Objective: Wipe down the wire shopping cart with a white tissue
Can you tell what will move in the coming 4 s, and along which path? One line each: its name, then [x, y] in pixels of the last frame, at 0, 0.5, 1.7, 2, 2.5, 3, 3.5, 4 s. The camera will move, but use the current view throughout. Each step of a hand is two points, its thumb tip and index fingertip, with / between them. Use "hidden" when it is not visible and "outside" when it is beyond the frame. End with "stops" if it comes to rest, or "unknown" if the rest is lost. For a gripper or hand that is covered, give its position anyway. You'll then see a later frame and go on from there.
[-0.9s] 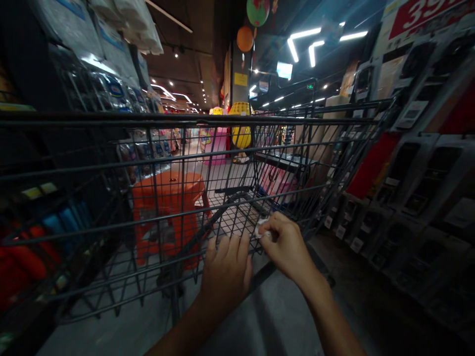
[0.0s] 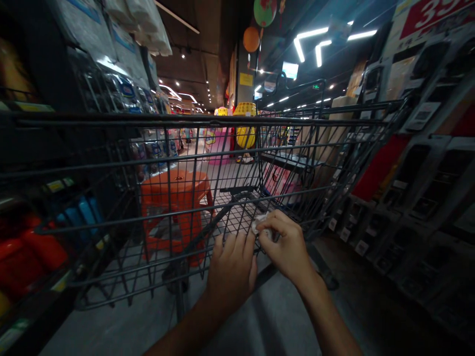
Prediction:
crumpled white tissue: [260, 223] [260, 234] [275, 185] [272, 201] [259, 173] [248, 221] [313, 181] [293, 197]
left hand: [253, 253]/[253, 235] [244, 267]/[256, 249] [243, 221]/[232, 187] [243, 220]/[233, 187] [245, 223]/[232, 189] [243, 234]/[233, 189] [240, 220]/[233, 186] [240, 219]/[232, 187]
right hand: [265, 231]/[256, 232] [265, 240]/[258, 242] [280, 197]/[268, 196] [282, 207]/[271, 207] [264, 184]/[254, 183] [254, 226]/[246, 229] [309, 193]/[305, 190] [293, 207]/[288, 211]

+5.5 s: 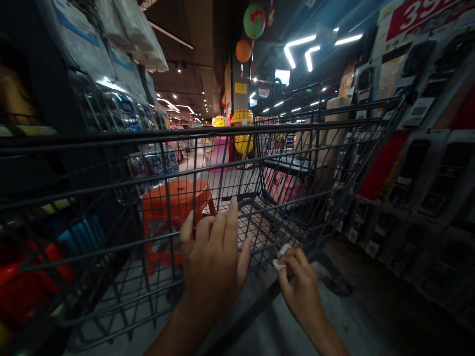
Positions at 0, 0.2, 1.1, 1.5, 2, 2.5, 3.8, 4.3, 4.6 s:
wire shopping cart: [229, 198] [230, 197] [234, 196] [236, 195] [239, 199] [235, 200] [232, 201] stops
crumpled white tissue: [282, 257] [284, 264] [263, 266] [273, 260] [249, 274] [255, 274] [222, 288] [224, 309] [222, 285]
left hand: [245, 234]/[237, 201] [242, 246]/[241, 214] [208, 292]/[206, 264] [211, 295]/[207, 265] [213, 299]/[209, 263] [215, 304]/[209, 264] [209, 309]/[209, 263] [208, 308]/[207, 267] [208, 308]/[207, 267]
right hand: [286, 263]/[278, 266] [286, 271]/[280, 277] [267, 275]/[261, 273] [278, 276]/[271, 274] [252, 282]/[245, 285] [257, 283]/[254, 276] [229, 293]/[219, 289] [236, 319]/[227, 323] [230, 297]/[219, 289]

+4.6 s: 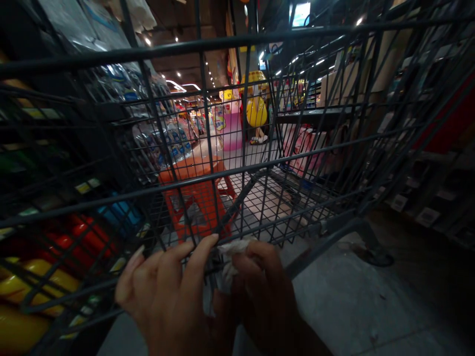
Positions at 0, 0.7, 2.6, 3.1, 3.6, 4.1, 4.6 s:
wire shopping cart: [237, 160] [241, 158] hidden [242, 168] [137, 148] [147, 144] [94, 135]
crumpled white tissue: [233, 259] [259, 264] [226, 172] [224, 167] [226, 178] [202, 269] [168, 181]
right hand: [245, 273]/[230, 264] [270, 276]/[256, 274] [246, 187]/[222, 181] [227, 193]/[215, 186] [213, 210]/[208, 211] [201, 269]/[189, 283] [153, 197]/[166, 213]

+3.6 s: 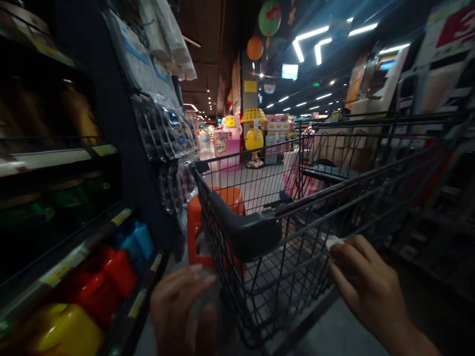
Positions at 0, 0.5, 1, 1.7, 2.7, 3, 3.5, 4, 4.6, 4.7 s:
wire shopping cart: [286, 222] [272, 213] [258, 212] [259, 216] [367, 254] [404, 270] [390, 266] [370, 256] stops
crumpled white tissue: [333, 242] [313, 304] [356, 260] [277, 279] outside outside hidden hidden outside outside
left hand: [216, 299]/[221, 270] [240, 266]/[237, 259] [237, 262]/[245, 269] [237, 266]/[247, 266] outside outside outside outside outside outside
right hand: [329, 262]/[326, 263] [309, 303]/[309, 314] [352, 268]/[355, 274] [288, 309]/[256, 273] outside outside unknown

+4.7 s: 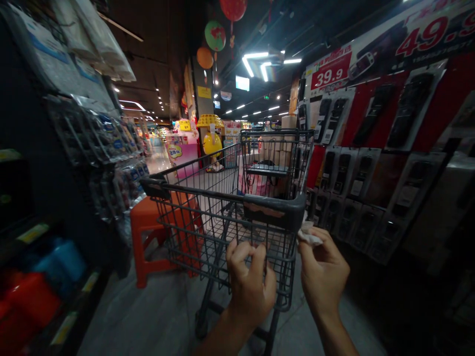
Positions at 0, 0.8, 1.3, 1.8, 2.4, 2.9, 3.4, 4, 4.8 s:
wire shopping cart: [237, 208] [254, 221] [256, 223] [259, 224] [264, 224] [266, 225] [270, 225] [263, 230] [252, 228]
crumpled white tissue: [309, 235] [363, 299] [365, 287] [358, 316] [334, 282] [270, 236] [254, 244] [344, 271] [314, 257]
left hand: [260, 261]/[266, 247] [298, 307]/[321, 295] [253, 280]/[269, 268] [262, 279]/[277, 269] [262, 284]/[278, 268] [269, 294]/[280, 285] [269, 300]/[282, 273] [223, 292]/[240, 279] [227, 238]/[227, 205]
right hand: [301, 237]/[302, 235] [349, 303]/[356, 299] [368, 298]/[361, 280] [366, 325]/[357, 315] [343, 301]/[331, 284] [283, 255]/[266, 234] [270, 260]/[255, 240] [338, 271]/[341, 247] [318, 271]/[323, 242]

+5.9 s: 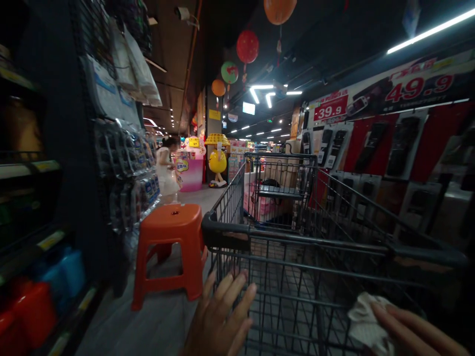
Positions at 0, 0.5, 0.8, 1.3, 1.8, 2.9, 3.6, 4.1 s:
wire shopping cart: [288, 247] [286, 246] [282, 243] [283, 248] [280, 245] [286, 242] [305, 232] [308, 228]
crumpled white tissue: [293, 298] [328, 307] [320, 304] [277, 292] [329, 307] [331, 300] [338, 281] [365, 283]
left hand: [249, 312]/[255, 289] [246, 288]/[251, 279] [251, 285]/[251, 271] [251, 302]/[260, 278] [251, 298]/[262, 278] [252, 288]/[265, 274] [287, 266]/[293, 247] [312, 303]/[326, 277]

